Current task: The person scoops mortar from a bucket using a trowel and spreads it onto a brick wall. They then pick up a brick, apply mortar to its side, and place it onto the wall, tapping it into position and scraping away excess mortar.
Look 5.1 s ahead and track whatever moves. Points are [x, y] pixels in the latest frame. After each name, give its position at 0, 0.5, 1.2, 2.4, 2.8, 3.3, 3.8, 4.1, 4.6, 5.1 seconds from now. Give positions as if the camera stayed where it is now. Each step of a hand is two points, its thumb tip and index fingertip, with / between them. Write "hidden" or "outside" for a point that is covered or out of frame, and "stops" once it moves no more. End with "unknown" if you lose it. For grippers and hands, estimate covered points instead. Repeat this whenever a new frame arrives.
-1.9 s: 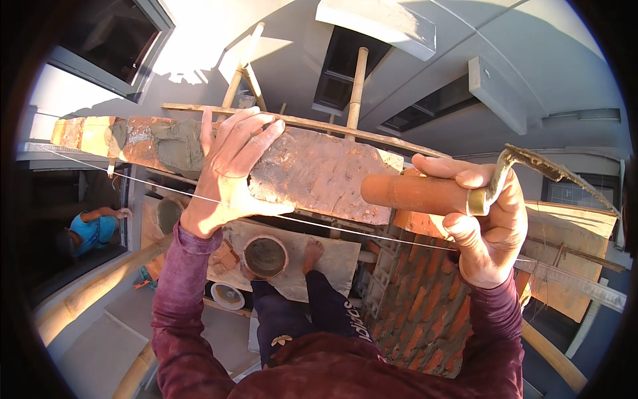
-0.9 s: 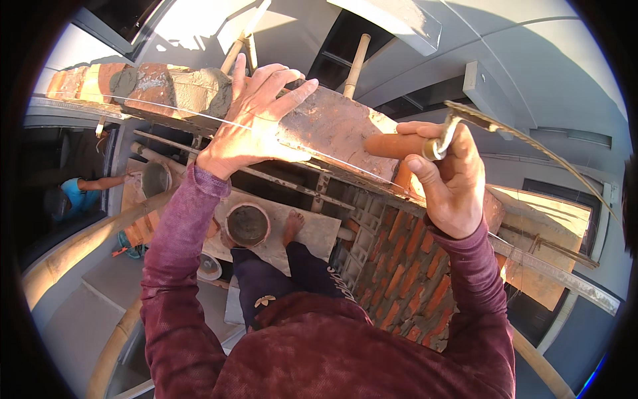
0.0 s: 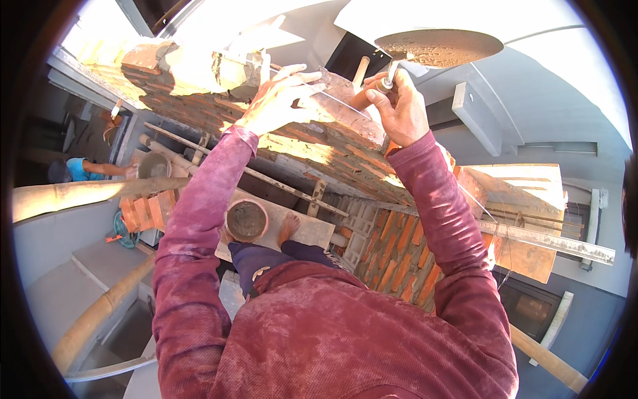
steel trowel with wooden handle: [424, 55] [394, 97] [392, 207] [242, 227] [195, 256] [163, 262] [170, 241] [173, 198] [217, 58] [219, 72]
pinkish-orange mortar bucket: [245, 219] [245, 219] [245, 219] [212, 231] [165, 244] [143, 249] [145, 231] [155, 220] [165, 232] [159, 237]
left hand: [314, 112]/[321, 87] [285, 137]/[278, 105] [223, 250]/[218, 245] [196, 234]/[201, 246] [135, 245]/[147, 254] [128, 252]/[141, 261] [123, 242]/[136, 249] [135, 233]/[146, 242] [147, 248]/[159, 254] [139, 252]/[150, 260]
right hand: [376, 90]/[382, 81] [397, 174]/[409, 166] [392, 240]/[399, 240] [263, 237]/[261, 235] [222, 275]/[225, 272] [183, 286]/[189, 282] [201, 263]/[199, 259] [206, 225]/[205, 219] [234, 88]/[235, 72] [218, 116]/[225, 105]

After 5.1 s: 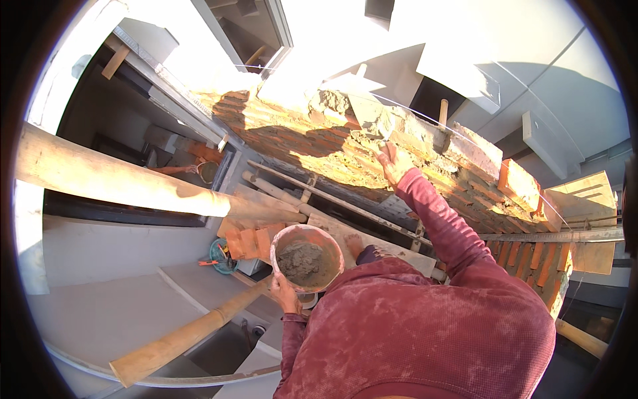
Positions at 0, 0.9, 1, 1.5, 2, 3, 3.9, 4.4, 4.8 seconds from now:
steel trowel with wooden handle: [373, 120] [385, 143] [391, 150] [329, 209] [351, 217] [324, 230] [334, 85] [335, 119] [332, 119]
pinkish-orange mortar bucket: [307, 258] [313, 254] [315, 251] [317, 233] [328, 237] [310, 209] [309, 235] stops
left hand: [275, 273]/[286, 281] [275, 261]/[284, 272] [277, 257]/[285, 267] [280, 216]/[287, 227] [307, 206]/[314, 199] [270, 219]/[276, 229] [285, 245]/[293, 252] [285, 249]/[290, 257] [282, 248]/[287, 256]
right hand: [376, 156]/[378, 147] [389, 180]/[392, 178] [396, 190]/[398, 187] [366, 235]/[359, 224] [376, 241]/[376, 234] [360, 249]/[362, 248] [348, 127]/[346, 102] [346, 151]/[350, 151] [336, 153]/[341, 150]

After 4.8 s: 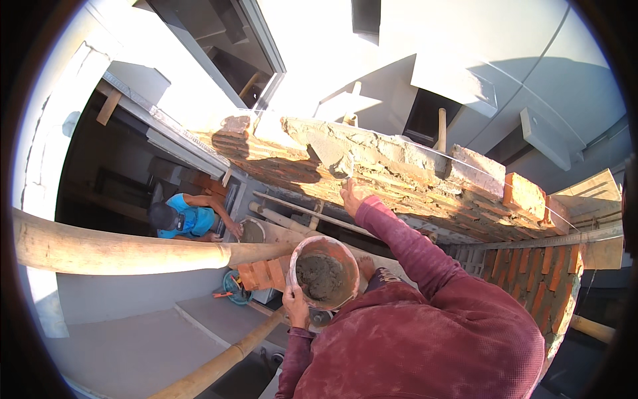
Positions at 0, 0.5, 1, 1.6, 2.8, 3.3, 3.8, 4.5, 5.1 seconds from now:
steel trowel with wooden handle: [332, 154] [371, 166] [364, 154] [347, 166] [350, 231] [353, 273] [327, 261] [294, 146] [285, 122]
pinkish-orange mortar bucket: [324, 272] [326, 264] [329, 261] [325, 281] [329, 273] [339, 269] [315, 237] [309, 247] [311, 261]
left hand: [295, 285]/[301, 291] [301, 273]/[306, 282] [306, 269]/[311, 277] [298, 286]/[301, 296] [296, 246]/[296, 248] [322, 232]/[325, 227] [286, 245]/[294, 256] [281, 266]/[291, 269] [286, 275]/[296, 282]
right hand: [339, 189]/[344, 185] [383, 191]/[381, 196] [380, 163]/[387, 178] [370, 202]/[373, 196] [386, 265]/[388, 253] [379, 292]/[387, 292] [355, 278]/[369, 272] [318, 166]/[325, 168] [310, 144]/[309, 126]

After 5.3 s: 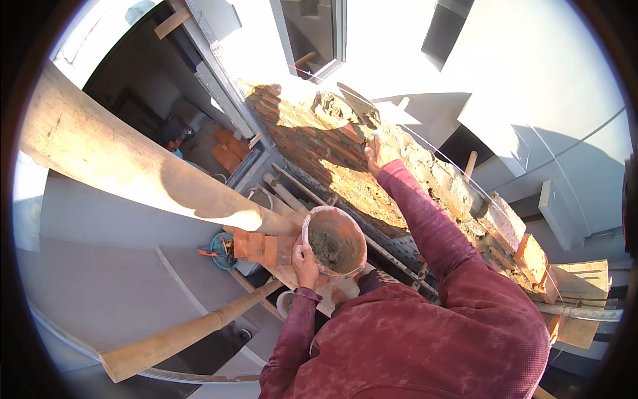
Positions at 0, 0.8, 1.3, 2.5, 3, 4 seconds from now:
steel trowel with wooden handle: [361, 110] [376, 143] [382, 233] [247, 184] [240, 193] [296, 190]
pinkish-orange mortar bucket: [334, 241] [339, 248] [326, 269] [306, 281] [294, 276] [307, 281]
gray mortar-coated bucket: [259, 199] [259, 199] [259, 199] [259, 199] [258, 203] [322, 204]
left hand: [305, 244]/[310, 251] [310, 247]/[314, 255] [296, 273]/[302, 278] [306, 302]/[308, 296] [293, 298]/[295, 294] [306, 303]/[308, 298]
right hand: [367, 149]/[371, 136] [378, 165]/[374, 171] [413, 271]/[418, 260] [266, 193]/[263, 187] [252, 199]/[248, 194] [319, 200]/[321, 197]

